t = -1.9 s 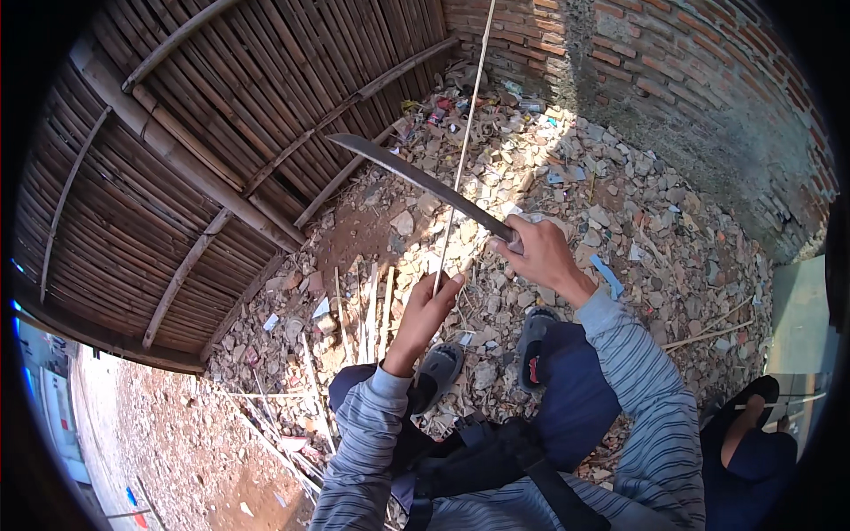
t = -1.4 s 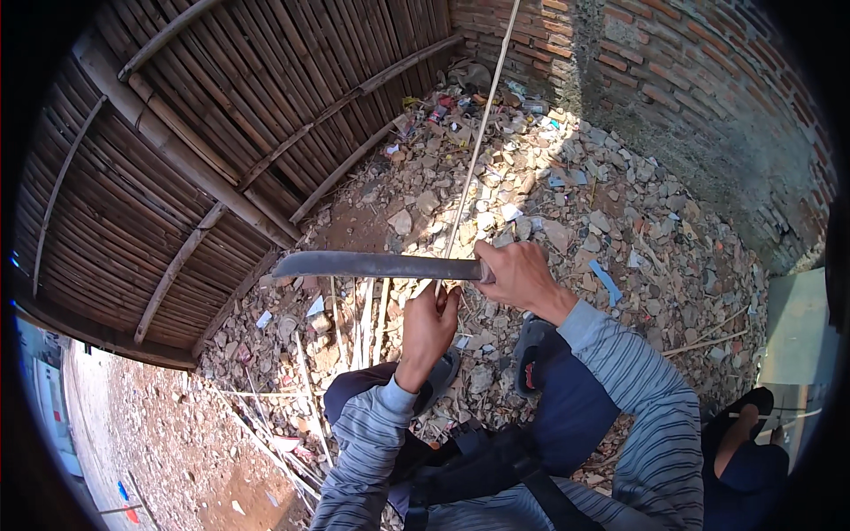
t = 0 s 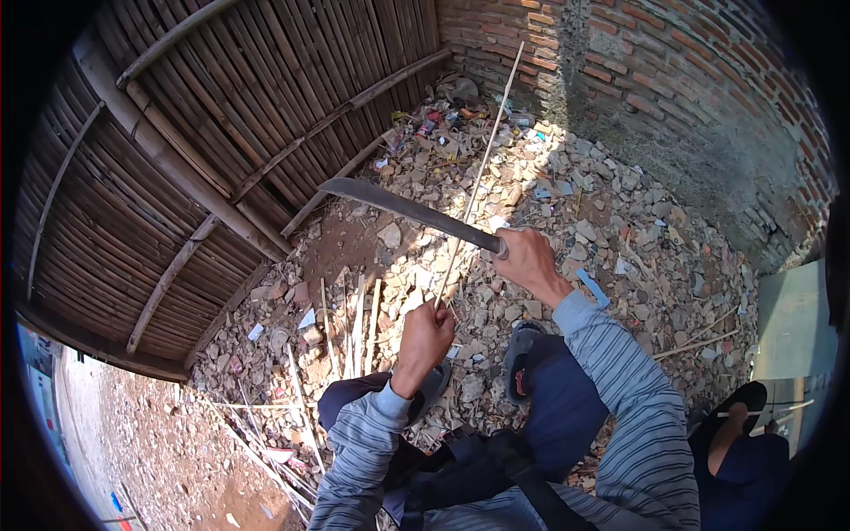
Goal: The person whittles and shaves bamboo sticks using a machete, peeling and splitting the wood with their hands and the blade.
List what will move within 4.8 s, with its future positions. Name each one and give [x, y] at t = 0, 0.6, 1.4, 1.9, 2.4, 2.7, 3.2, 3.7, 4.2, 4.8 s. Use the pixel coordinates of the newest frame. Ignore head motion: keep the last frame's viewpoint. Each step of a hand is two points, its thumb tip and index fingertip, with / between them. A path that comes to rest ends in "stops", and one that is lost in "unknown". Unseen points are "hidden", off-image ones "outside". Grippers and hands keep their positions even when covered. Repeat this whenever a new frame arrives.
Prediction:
machete: [428, 216] [457, 183] [401, 274] [431, 207] [407, 274] [434, 222] [423, 258] [441, 218] [514, 156] [506, 163]
long thin bamboo strip: [479, 177] [498, 175] [481, 171] [478, 172] [481, 169] [484, 180] [493, 173] [499, 184] [512, 218] [492, 235]
left hand: [448, 313]/[434, 325] [447, 320]/[441, 325] [450, 300]/[442, 305] [447, 305]/[439, 317] [450, 303]/[444, 317] [450, 306]/[442, 321] [452, 310]/[445, 322] [453, 314]/[443, 328] [449, 353]/[441, 354] [461, 381]/[434, 373]
right hand: [495, 257]/[500, 250] [511, 241]/[518, 237] [482, 287]/[485, 276] [501, 253]/[507, 248] [489, 282]/[491, 270] [501, 263]/[504, 254] [498, 267]/[501, 258] [511, 246]/[515, 240] [536, 220]/[545, 221] [494, 247]/[496, 248]

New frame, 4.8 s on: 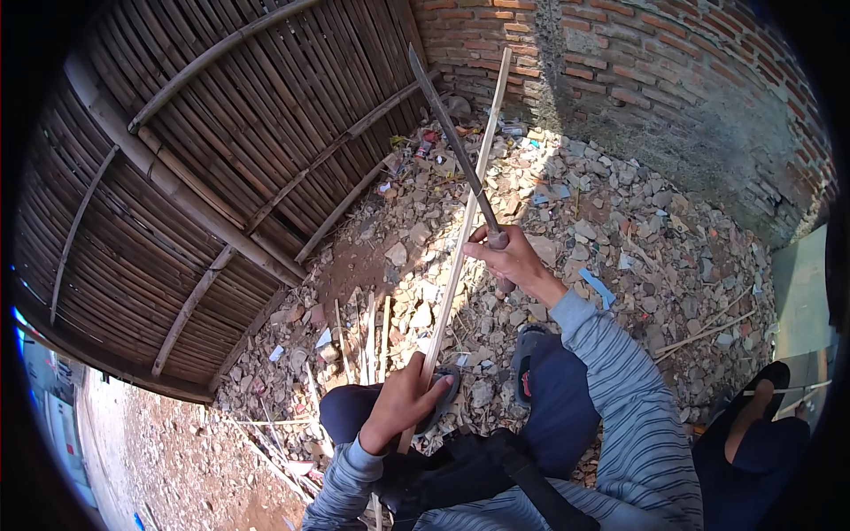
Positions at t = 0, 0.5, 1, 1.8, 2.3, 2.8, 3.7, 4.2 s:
machete: [469, 173] [472, 175] [400, 277] [413, 238] [431, 211] [450, 191] [426, 254] [393, 282]
long thin bamboo strip: [464, 239] [457, 239] [445, 259] [441, 266] [449, 273] [447, 278] [445, 277] [430, 260]
left hand: [447, 376]/[423, 370] [451, 293]/[441, 308] [444, 295]/[440, 299] [442, 303]/[435, 311] [447, 308]/[441, 319] [446, 312]/[440, 319] [461, 312]/[448, 321] [454, 312]/[433, 317]
right hand: [465, 249]/[470, 250] [473, 243]/[479, 250] [470, 291]/[473, 280] [476, 270]/[480, 266] [489, 255]/[495, 253] [496, 242]/[501, 240] [493, 265]/[497, 260] [466, 288]/[469, 283]

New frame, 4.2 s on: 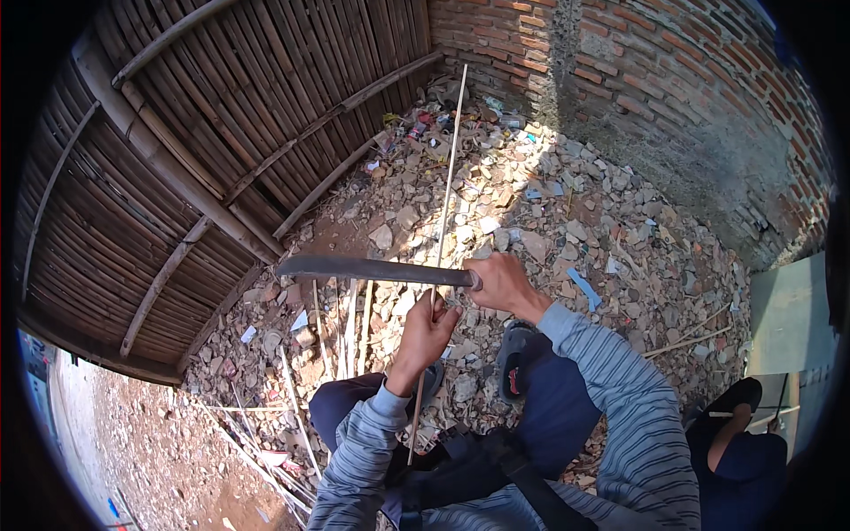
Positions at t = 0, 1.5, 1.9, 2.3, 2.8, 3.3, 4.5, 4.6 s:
machete: [394, 272] [420, 241] [464, 187] [410, 251] [401, 255] [417, 229] [465, 194] [481, 185]
long thin bamboo strip: [440, 252] [457, 262] [471, 266] [461, 250] [453, 254] [454, 264] [472, 279] [474, 285]
left hand: [462, 310]/[440, 315] [456, 318]/[445, 317] [468, 316]/[453, 320] [454, 300]/[447, 309] [451, 298]/[442, 310] [453, 301]/[443, 311] [468, 314]/[457, 325] [470, 316]/[458, 327]
right hand: [473, 284]/[477, 280] [494, 255]/[496, 249] [513, 240]/[517, 234] [488, 268]/[490, 264] [476, 275]/[480, 270] [480, 263]/[483, 258] [514, 242]/[520, 239] [519, 237]/[523, 234]

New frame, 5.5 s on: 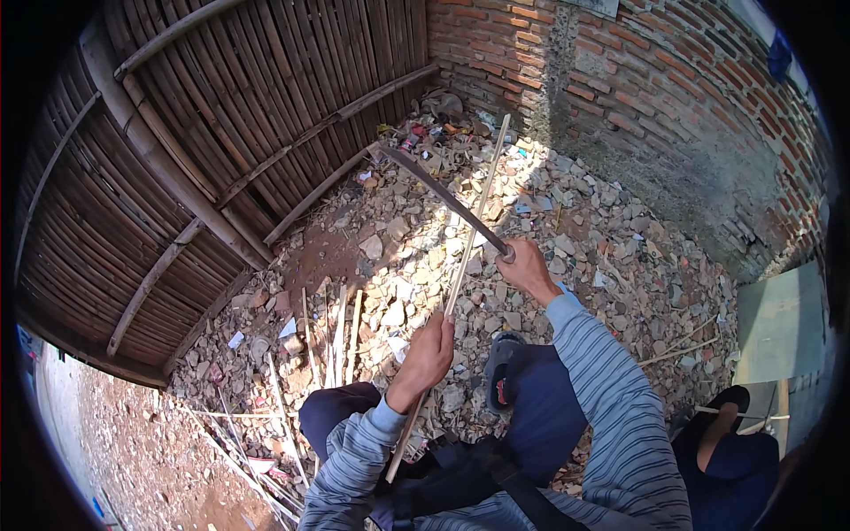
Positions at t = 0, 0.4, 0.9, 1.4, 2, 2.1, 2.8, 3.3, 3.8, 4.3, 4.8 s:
machete: [453, 203] [423, 243] [403, 247] [432, 203] [478, 175] [435, 216] [394, 270] [407, 245] [421, 241] [450, 201] [499, 187]
long thin bamboo strip: [457, 285] [451, 275] [448, 270] [459, 269] [470, 265] [458, 256] [450, 265] [452, 272] [450, 286] [458, 285] [468, 282]
left hand: [451, 317]/[447, 330] [448, 312]/[440, 319] [443, 302]/[450, 317] [442, 300]/[469, 315] [461, 313]/[470, 325] [452, 308]/[458, 321] [448, 310]/[438, 323] [444, 313]/[438, 323] [446, 323]/[436, 331] [452, 327]/[442, 337] [437, 353]/[444, 370]
right hand: [499, 256]/[504, 254] [482, 269]/[486, 267] [472, 277]/[478, 276] [457, 275]/[463, 271] [486, 250]/[492, 251] [478, 267]/[489, 265] [461, 295]/[465, 289] [469, 279]/[474, 278] [479, 276]/[483, 271] [495, 252]/[500, 248] [493, 247]/[492, 247]

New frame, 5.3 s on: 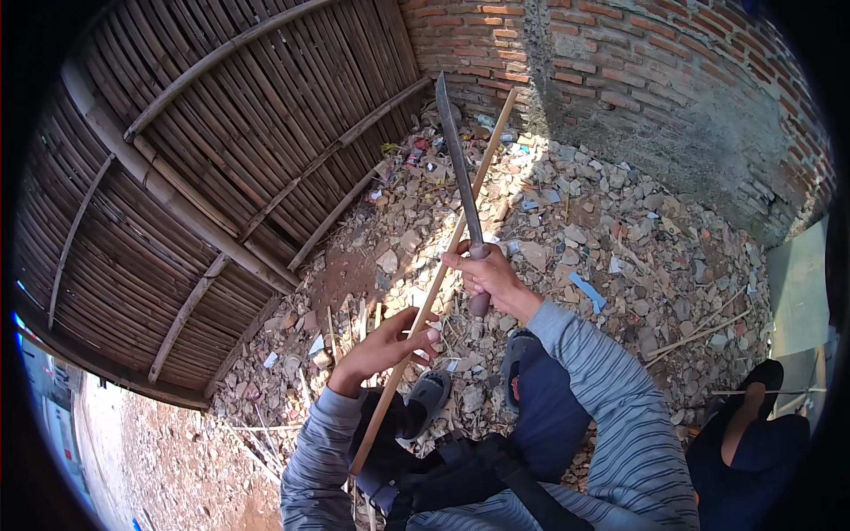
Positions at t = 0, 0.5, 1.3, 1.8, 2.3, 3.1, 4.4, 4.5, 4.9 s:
machete: [466, 192] [420, 242] [382, 282] [379, 277] [381, 279] [397, 246] [395, 257] [394, 262] [411, 227]
long thin bamboo strip: [440, 276] [440, 281] [428, 277] [427, 275] [427, 276] [428, 289] [427, 291] stops
left hand: [434, 330]/[437, 323] [441, 303]/[441, 318] [433, 317]/[424, 319] [429, 317]/[421, 322] [431, 318]/[421, 328] [433, 323]/[422, 331] [442, 323]/[423, 333] stops
right hand: [447, 258]/[453, 262] [469, 278]/[477, 273] [441, 302]/[449, 298] [443, 297]/[449, 291] [444, 300]/[449, 293] [457, 269]/[463, 267] [453, 282]/[457, 276] [454, 287]/[457, 280] [464, 263]/[469, 260]

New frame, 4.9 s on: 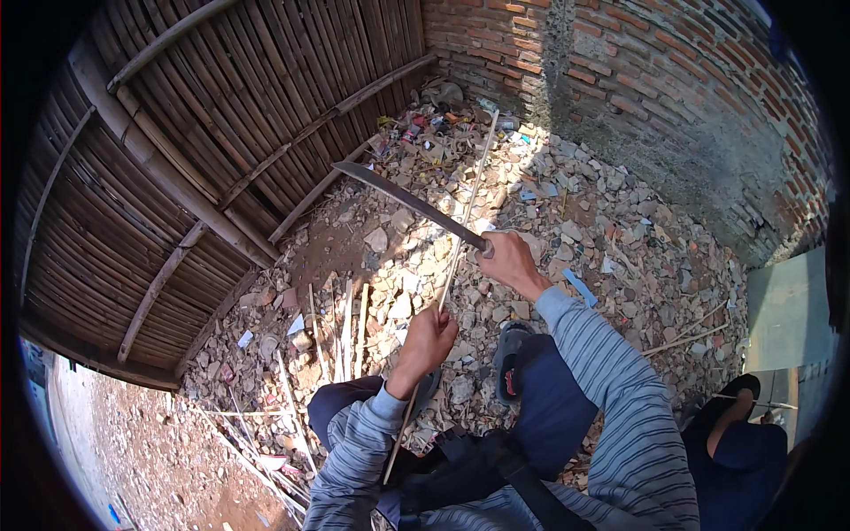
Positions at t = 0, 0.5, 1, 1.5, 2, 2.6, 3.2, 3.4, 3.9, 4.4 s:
machete: [425, 208] [402, 257] [423, 232] [443, 205] [488, 171] [424, 219] [396, 263] [405, 246] [390, 283] [405, 241]
long thin bamboo strip: [448, 284] [448, 282] [454, 281] [457, 289] [468, 301] [440, 263] [447, 272] [447, 274] [445, 275] [442, 280]
left hand: [455, 322]/[439, 330] [454, 320]/[438, 328] [458, 321]/[443, 328] [456, 327]/[446, 330] [464, 338]/[453, 339] [443, 295]/[440, 312] [456, 297]/[454, 306] [453, 295]/[454, 312] [468, 312]/[458, 305] [468, 316]/[446, 320]
right hand: [480, 252]/[485, 251] [471, 275]/[476, 272] [485, 261]/[492, 254] [497, 249]/[502, 239] [523, 230]/[528, 219] [484, 262]/[489, 252] [467, 279]/[472, 272] [473, 275]/[478, 267] [459, 295]/[464, 289] [469, 272]/[473, 268]

